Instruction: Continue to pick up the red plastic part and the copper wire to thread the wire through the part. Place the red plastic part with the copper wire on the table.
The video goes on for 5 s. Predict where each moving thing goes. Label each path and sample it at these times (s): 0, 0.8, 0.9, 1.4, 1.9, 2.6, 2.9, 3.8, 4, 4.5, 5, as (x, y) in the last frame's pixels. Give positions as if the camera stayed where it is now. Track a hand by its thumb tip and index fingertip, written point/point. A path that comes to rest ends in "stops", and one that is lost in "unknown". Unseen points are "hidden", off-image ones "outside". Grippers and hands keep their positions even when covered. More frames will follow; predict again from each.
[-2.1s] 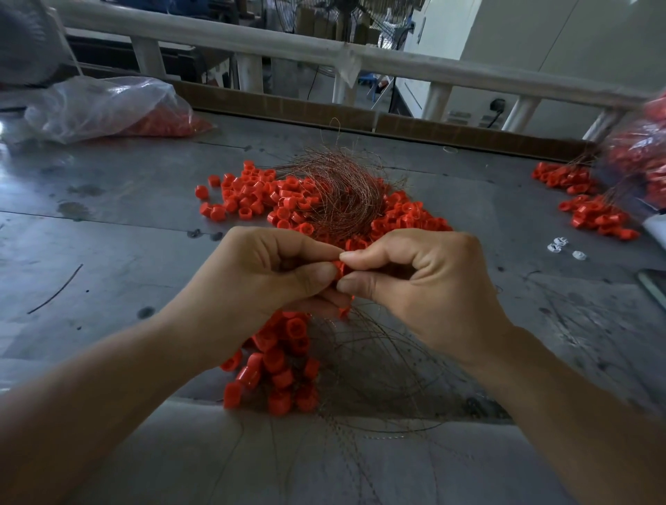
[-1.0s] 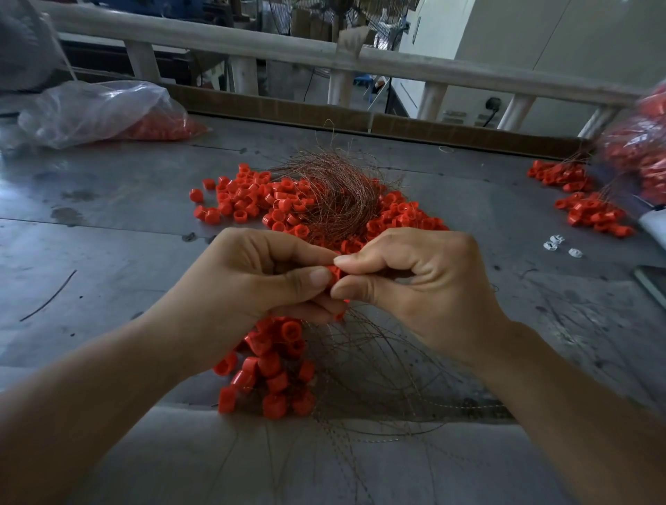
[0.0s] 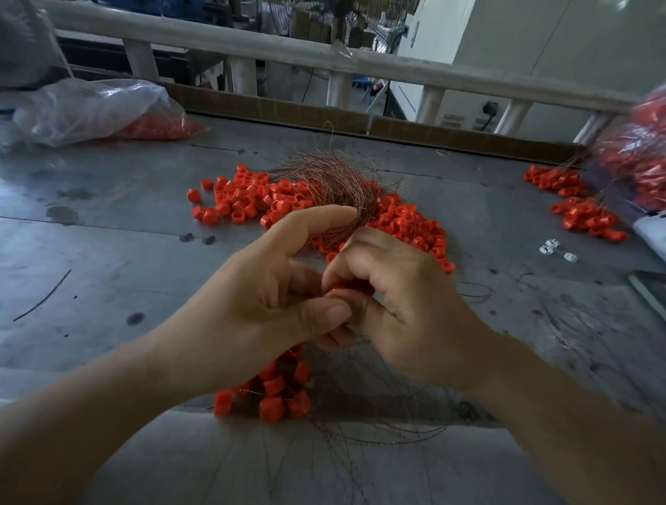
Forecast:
red plastic cap: (343, 286) (297, 246) (296, 245) (293, 245) (285, 252) (245, 281) stops
thin copper wire: (390, 375) (341, 260) (335, 261) (334, 255) (344, 275) (355, 279) (376, 258) hidden hidden hidden hidden
left hand: (361, 310)/(361, 208) (299, 233)/(335, 197) (309, 244)/(333, 211) (298, 267)/(320, 225) (287, 274)/(301, 237) (268, 241)/(281, 225) (268, 243)/(286, 223) (258, 232)/(274, 226) (271, 230)/(278, 213) (289, 244)/(292, 216) (306, 232)/(315, 234)
right hand: (322, 289)/(324, 294) (339, 273)/(325, 265) (335, 269)/(325, 266) (348, 247)/(320, 233) (348, 277)/(344, 286) (360, 266)/(356, 271) (375, 239)/(380, 252) (338, 239)/(338, 222) (331, 249)/(337, 218) (348, 234)/(345, 217) (330, 257)/(331, 230)

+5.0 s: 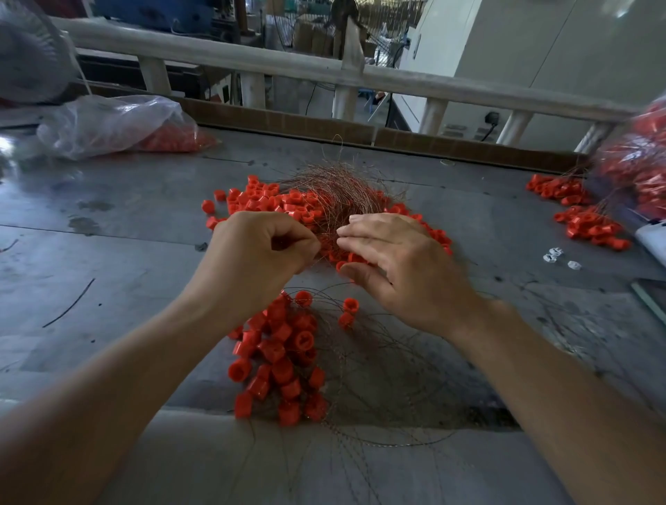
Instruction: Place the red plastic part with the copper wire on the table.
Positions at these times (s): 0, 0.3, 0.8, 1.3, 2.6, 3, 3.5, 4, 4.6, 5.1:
thin copper wire: hidden (331, 242) (334, 235) (352, 247) (330, 210) (351, 215) (354, 229) (349, 230) (354, 254) (338, 263)
left hand: (319, 243)/(329, 244) (325, 243)/(335, 250) (327, 238)/(332, 243) (336, 242)/(337, 255) (250, 183)/(259, 196) (275, 218)/(284, 226) (286, 228)/(294, 238) (271, 214)/(277, 224) (303, 238)/(302, 250) (316, 251)/(330, 258)
right hand: (342, 266)/(342, 241) (332, 274)/(332, 249) (346, 270)/(356, 224) (333, 258)/(331, 207) (418, 234)/(393, 209) (444, 228)/(409, 207) (390, 242)/(387, 262) (405, 251)/(386, 262) (388, 266)/(379, 283) (349, 298)/(333, 278)

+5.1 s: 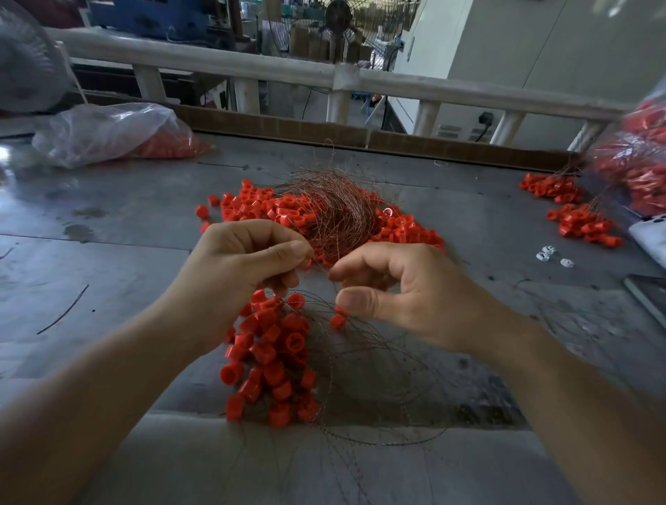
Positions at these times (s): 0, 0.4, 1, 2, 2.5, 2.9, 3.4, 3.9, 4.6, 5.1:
red plastic cap: hidden (301, 255) (315, 261) (325, 273) (337, 254) (333, 254) (329, 254) (329, 255) (333, 262) (329, 260)
thin copper wire: (328, 266) (342, 245) (364, 239) (342, 261) (357, 263) (354, 263) (352, 265) (350, 271) (356, 281) (365, 324)
left hand: (306, 254)/(319, 261) (319, 275)/(324, 249) (324, 286)/(334, 250) (360, 297)/(342, 261) (333, 284)/(353, 240) (340, 283)/(351, 236) (329, 279)/(350, 238) (318, 284)/(342, 250) (324, 284)/(346, 258) (318, 284)/(340, 258)
right hand: (337, 301)/(322, 281) (347, 244)/(345, 249) (377, 229)/(369, 225) (332, 251)/(346, 261) (346, 245)/(358, 256) (346, 246)/(359, 258) (347, 250)/(357, 260) (342, 265)/(344, 271) (343, 300)/(343, 270) (402, 234)/(406, 241)

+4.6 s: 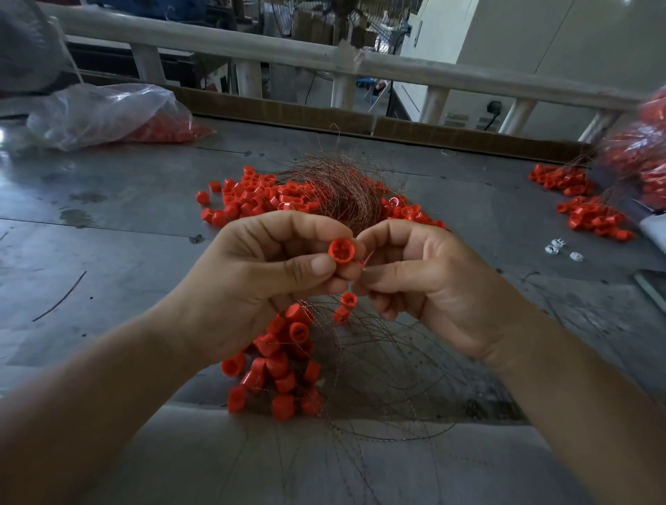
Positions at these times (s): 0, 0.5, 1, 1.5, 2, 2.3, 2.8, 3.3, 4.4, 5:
red plastic cap: (341, 250) (337, 248) (333, 244) (333, 248) (332, 253) (334, 258) (331, 261) (337, 271) (349, 293) (342, 287)
small red plastic insert: hidden hidden hidden (420, 221) (380, 239) (370, 245) (342, 260) (344, 271) hidden hidden
thin copper wire: (364, 271) (374, 315) (371, 315) (377, 310) (375, 309) (378, 312) (364, 330) (368, 334) (382, 354) (381, 360)
left hand: (331, 272)/(355, 245) (325, 273)/(348, 246) (321, 265)/(344, 237) (323, 269)/(344, 242) (322, 274)/(348, 249) (326, 275)/(355, 250) (328, 280)/(348, 256) (334, 285)/(362, 254) (356, 300)/(367, 258) (373, 313)/(372, 217)
right hand: (350, 290)/(350, 259) (410, 223)/(413, 230) (417, 256)/(418, 249) (412, 231)/(417, 219) (375, 244)/(372, 230) (367, 258)/(357, 230) (330, 278)/(328, 250) (336, 281)/(332, 246) (331, 306)/(320, 285) (323, 295)/(330, 285)

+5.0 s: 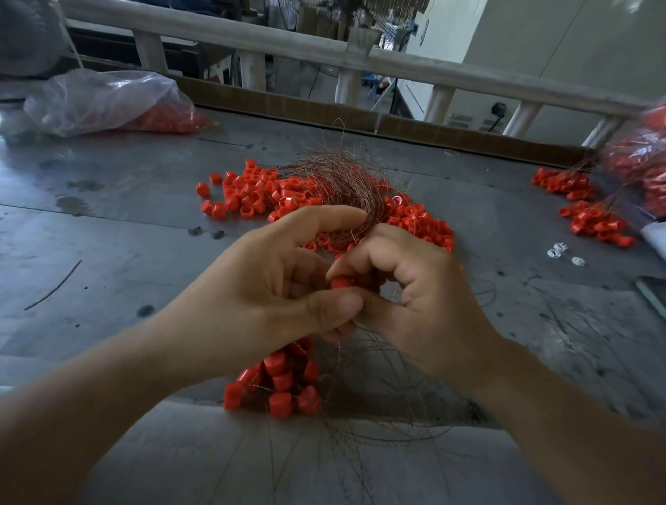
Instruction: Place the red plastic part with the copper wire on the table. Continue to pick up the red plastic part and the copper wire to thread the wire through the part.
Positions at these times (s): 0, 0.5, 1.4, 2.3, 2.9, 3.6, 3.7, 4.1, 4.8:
red plastic cap: (341, 283) (291, 250) (280, 284) (262, 275) (262, 275) hidden hidden hidden hidden
red plastic cap: hidden hidden hidden hidden hidden (356, 290) (362, 298) (350, 276) (346, 312)
thin copper wire: (380, 359) (340, 257) (348, 285) (393, 276) hidden hidden hidden hidden hidden
thin copper wire: hidden hidden hidden hidden (380, 265) (374, 277) (375, 278) (376, 292) (371, 316)
left hand: (373, 311)/(375, 213) (322, 275)/(336, 194) (282, 296)/(295, 276) (279, 236)/(282, 219) (277, 213)/(274, 202) (364, 298)/(379, 281) (368, 308)/(385, 288) (345, 291)/(369, 270) (351, 322)/(366, 311)
right hand: (322, 291)/(329, 281) (345, 254)/(338, 260) (358, 291)/(371, 302) (392, 230)/(398, 245) (407, 194)/(363, 231) (418, 186)/(347, 190) (418, 186)/(343, 189) (358, 244)/(355, 207) (350, 280)/(329, 255)

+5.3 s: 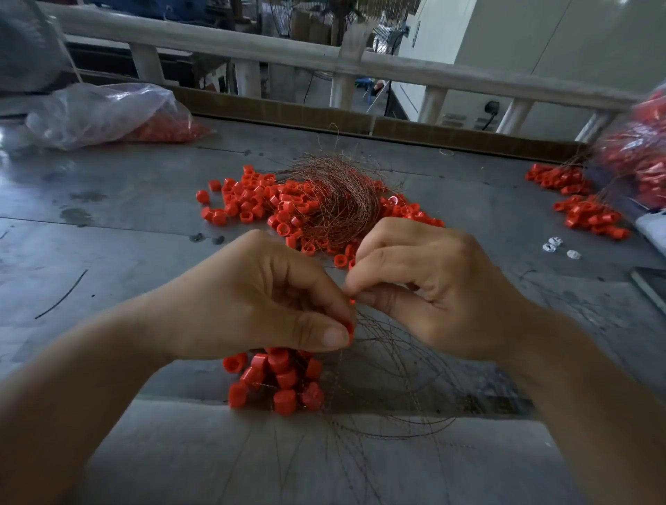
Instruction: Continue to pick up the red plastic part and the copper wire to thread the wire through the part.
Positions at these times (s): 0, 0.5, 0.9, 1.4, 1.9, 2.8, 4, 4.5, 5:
red plastic cap: (347, 330) (323, 266) (326, 240) (327, 243) (332, 244) (340, 248) stops
thin copper wire: (375, 323) (375, 289) (373, 289) (374, 292) (375, 292) (379, 299) (382, 303) stops
left hand: (360, 339)/(373, 321) (336, 293)/(347, 258) (332, 274)/(344, 227) (335, 274)/(344, 234) (334, 276)/(360, 230) (342, 301)/(366, 231) (338, 268)/(354, 229) (332, 266)/(346, 228) (327, 266)/(344, 227)
right hand: (342, 285)/(337, 288) (377, 243)/(367, 244) (362, 246)/(358, 248) (360, 246)/(352, 252) (358, 247)/(351, 253) (359, 249)/(351, 251) (363, 269)/(363, 266) (346, 263)/(361, 265) (346, 264)/(356, 266)

